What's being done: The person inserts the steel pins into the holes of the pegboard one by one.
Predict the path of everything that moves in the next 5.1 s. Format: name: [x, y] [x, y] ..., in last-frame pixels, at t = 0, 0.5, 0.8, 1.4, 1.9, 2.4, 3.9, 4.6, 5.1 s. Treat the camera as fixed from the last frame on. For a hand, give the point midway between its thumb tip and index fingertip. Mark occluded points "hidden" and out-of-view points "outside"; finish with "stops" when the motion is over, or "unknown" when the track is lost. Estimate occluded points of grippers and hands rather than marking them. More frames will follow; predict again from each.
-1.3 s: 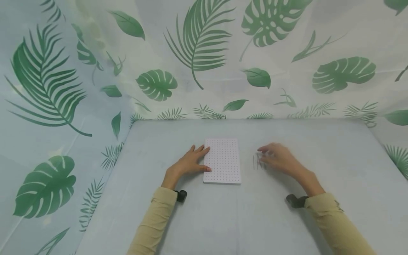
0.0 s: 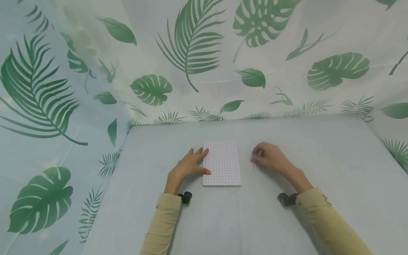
thin steel pin: [253, 163] [249, 155] [247, 154] [241, 150] [233, 148] [228, 147] stops
right hand: [259, 156] [257, 153] [255, 151] [248, 146] [241, 145] [236, 143] [239, 145] [252, 150] [260, 153]

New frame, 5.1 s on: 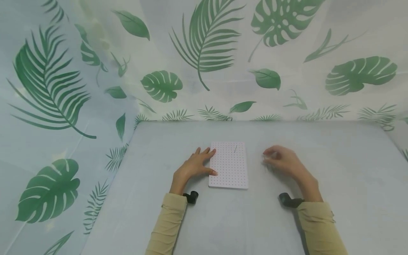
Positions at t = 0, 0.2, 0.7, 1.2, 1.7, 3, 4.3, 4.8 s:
thin steel pin: hidden [265, 163] [265, 163] [265, 163] [265, 162] [257, 161] [242, 148] [236, 147]
right hand: [270, 157] [271, 159] [270, 164] [270, 165] [272, 159] [266, 159] [251, 145] [245, 142]

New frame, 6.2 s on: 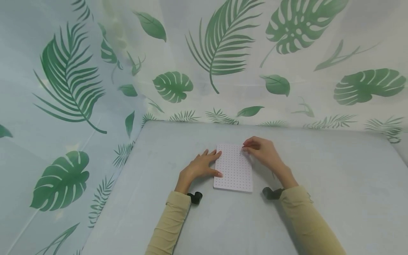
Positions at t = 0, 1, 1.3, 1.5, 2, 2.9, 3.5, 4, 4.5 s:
thin steel pin: hidden hidden [271, 166] [271, 166] [271, 166] [268, 159] [258, 155] [251, 154] [244, 153]
right hand: [251, 147] [275, 161] [277, 165] [277, 166] [278, 166] [275, 158] [265, 154] [259, 152] [254, 151]

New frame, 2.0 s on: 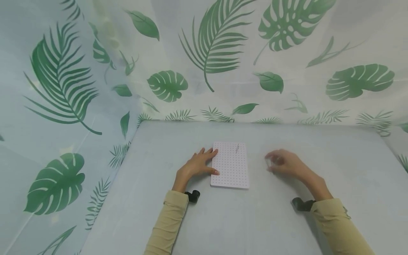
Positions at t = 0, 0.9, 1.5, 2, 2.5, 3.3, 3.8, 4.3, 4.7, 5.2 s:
thin steel pin: [267, 162] [264, 156] [253, 152] [247, 151] [240, 151] [237, 153] stops
right hand: [273, 163] [271, 155] [261, 151] [255, 149] [249, 148] [244, 151] [247, 152] [256, 153] [264, 155] [275, 160]

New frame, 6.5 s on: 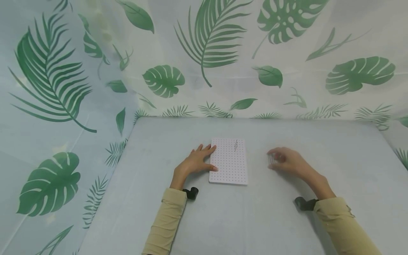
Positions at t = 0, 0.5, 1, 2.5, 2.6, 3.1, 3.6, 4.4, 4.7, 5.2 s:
thin steel pin: [268, 160] [269, 159] [270, 157] [260, 152] [259, 153] [254, 151] [248, 150] [241, 149] [238, 150] [236, 151]
right hand: [275, 160] [276, 159] [278, 157] [268, 152] [267, 152] [261, 150] [256, 148] [249, 147] [247, 147] [244, 149]

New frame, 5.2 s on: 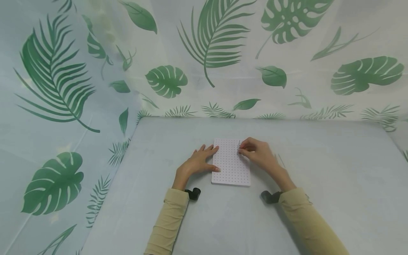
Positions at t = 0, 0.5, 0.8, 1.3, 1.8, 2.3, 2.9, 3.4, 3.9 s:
right hand: [247, 150] [249, 150] [254, 151] [264, 152] [273, 155] [281, 159] [280, 162] [284, 158] [285, 156]

